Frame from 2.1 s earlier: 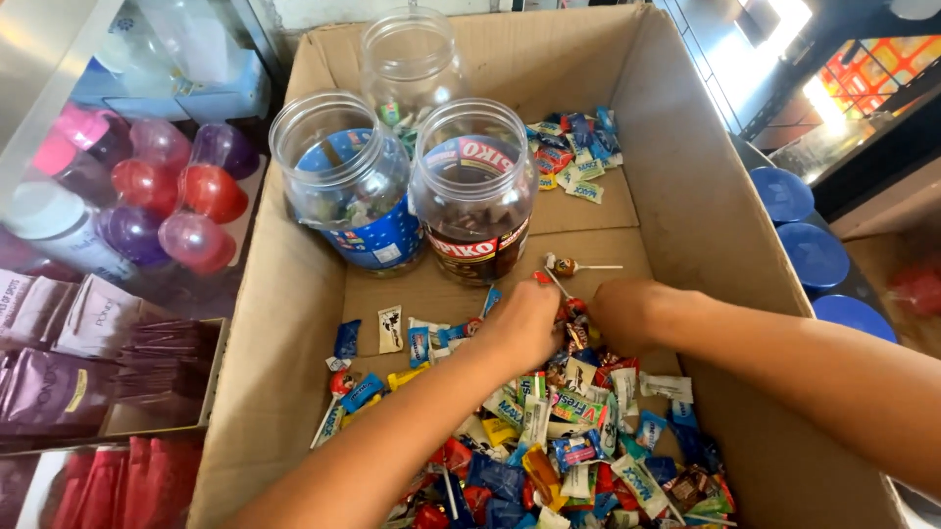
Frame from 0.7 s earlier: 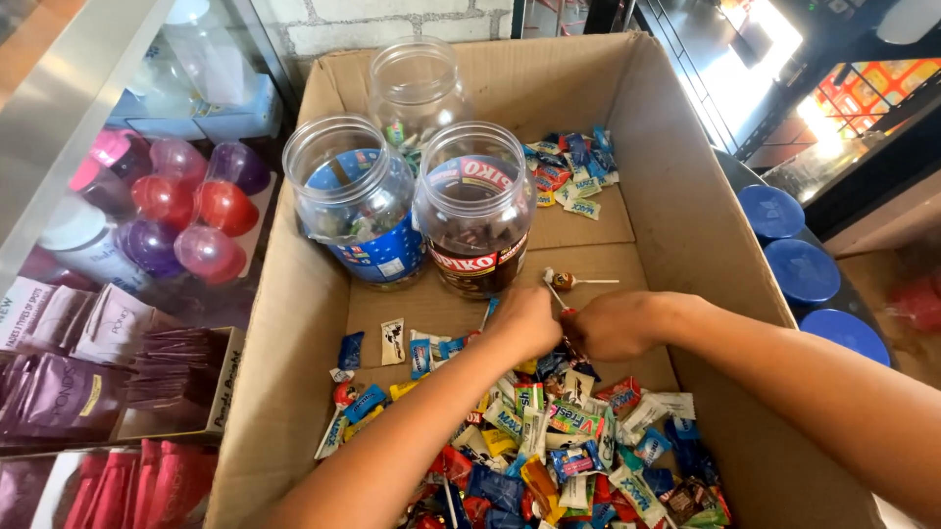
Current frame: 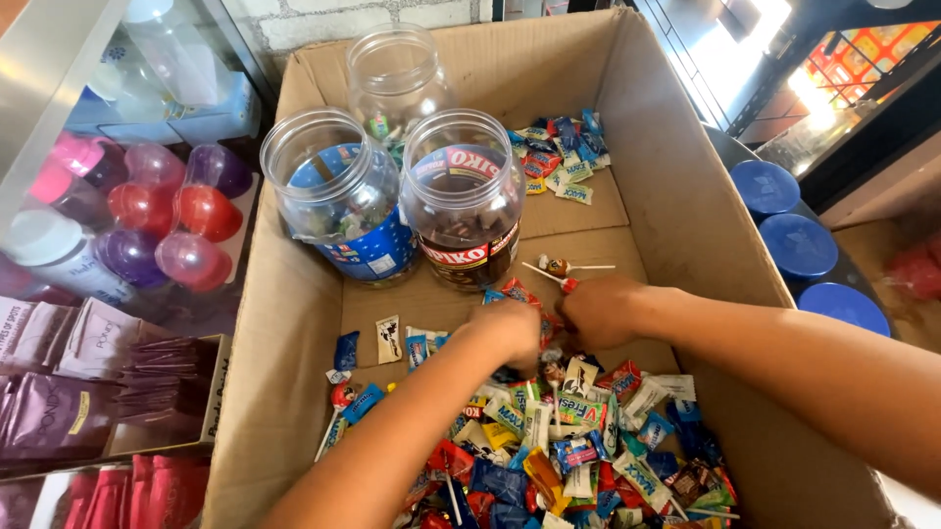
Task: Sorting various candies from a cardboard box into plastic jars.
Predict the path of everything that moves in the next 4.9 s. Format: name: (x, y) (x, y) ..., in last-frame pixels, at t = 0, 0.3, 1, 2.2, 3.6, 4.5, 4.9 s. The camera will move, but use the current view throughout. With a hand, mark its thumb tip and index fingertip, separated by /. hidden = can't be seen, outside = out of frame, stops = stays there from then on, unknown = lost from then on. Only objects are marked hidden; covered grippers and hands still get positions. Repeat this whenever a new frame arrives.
left hand: (529, 355)/(522, 335) (574, 363)/(545, 341) (616, 397)/(609, 392) outside/(630, 517) (635, 492)/(610, 479) outside/(508, 523) (536, 484)/(540, 480)
right hand: (566, 348)/(587, 329) (585, 326)/(600, 317) (699, 458)/(686, 442) (683, 521)/(702, 488) outside outside (593, 504)/(583, 501)

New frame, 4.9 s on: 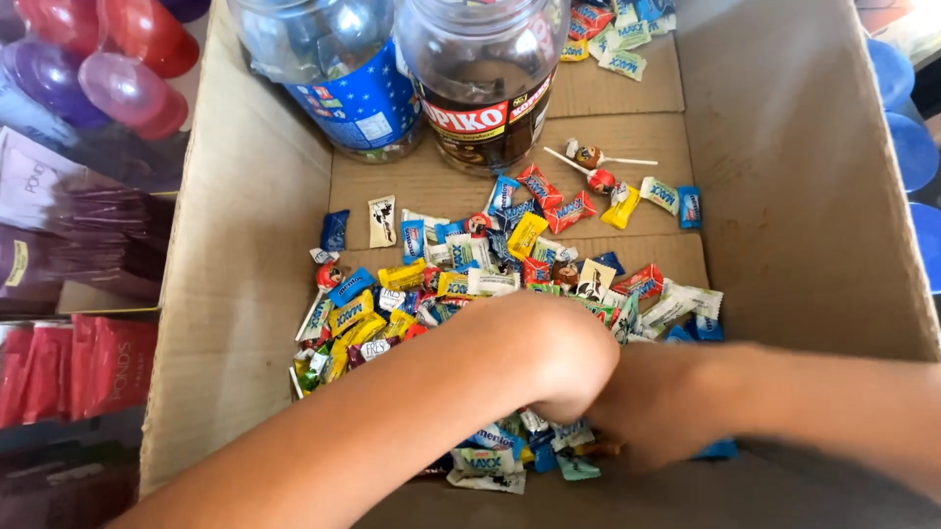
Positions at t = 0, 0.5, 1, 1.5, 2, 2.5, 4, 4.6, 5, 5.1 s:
bunch of dark Kopiko coffee candies: hidden hidden hidden hidden hidden (571, 362) (58, 504) (38, 491) (79, 484) (73, 481)
bunch of orange-brown wrapped candies: hidden hidden (623, 310) (645, 311) (650, 305) (668, 278) hidden hidden (489, 428) hidden
left hand: (538, 395)/(542, 391) (529, 382)/(537, 371) (607, 436)/(609, 429) (598, 412)/(597, 411) (622, 420)/(607, 415) (619, 349)/(585, 373) (45, 468)/(133, 417) outside/(63, 427) (151, 417)/(161, 451) (138, 413)/(150, 446)
right hand: (596, 420)/(585, 415) (602, 472)/(612, 454) (616, 333)/(647, 310) (615, 340)/(628, 312) (627, 345)/(637, 303) (632, 291)/(614, 266) (424, 463)/(412, 451) (518, 446)/(519, 425) (475, 474)/(463, 463) (459, 449)/(449, 444)

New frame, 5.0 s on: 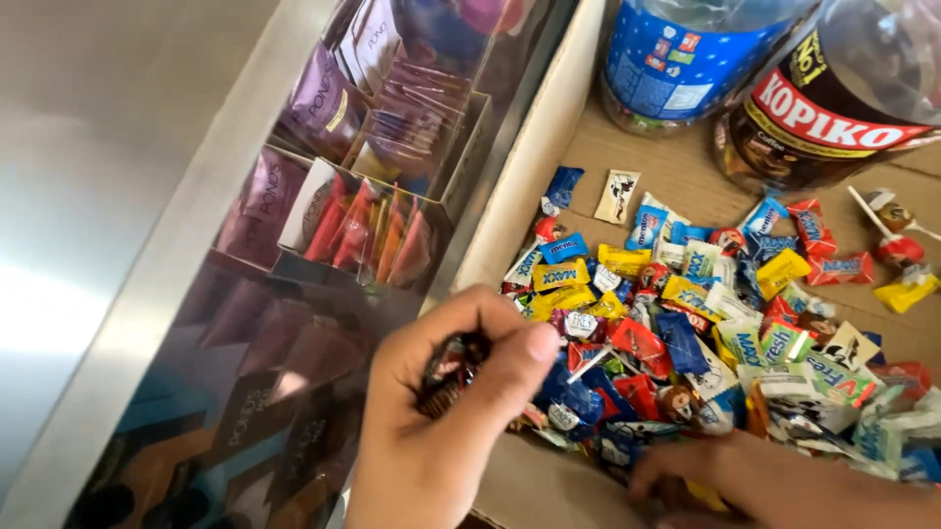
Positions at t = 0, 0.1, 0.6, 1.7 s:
bunch of dark Kopiko coffee candies: (451, 372) (450, 367) (473, 406) (472, 381)
bunch of orange-brown wrapped candies: (706, 497) hidden hidden (665, 352)
left hand: (552, 347)/(531, 382) (541, 336)/(523, 370) (569, 375)/(537, 406) (560, 363)/(537, 387)
right hand: outside/(648, 510) (670, 501)/(645, 484) (669, 502)/(622, 456) (614, 299)/(576, 316)

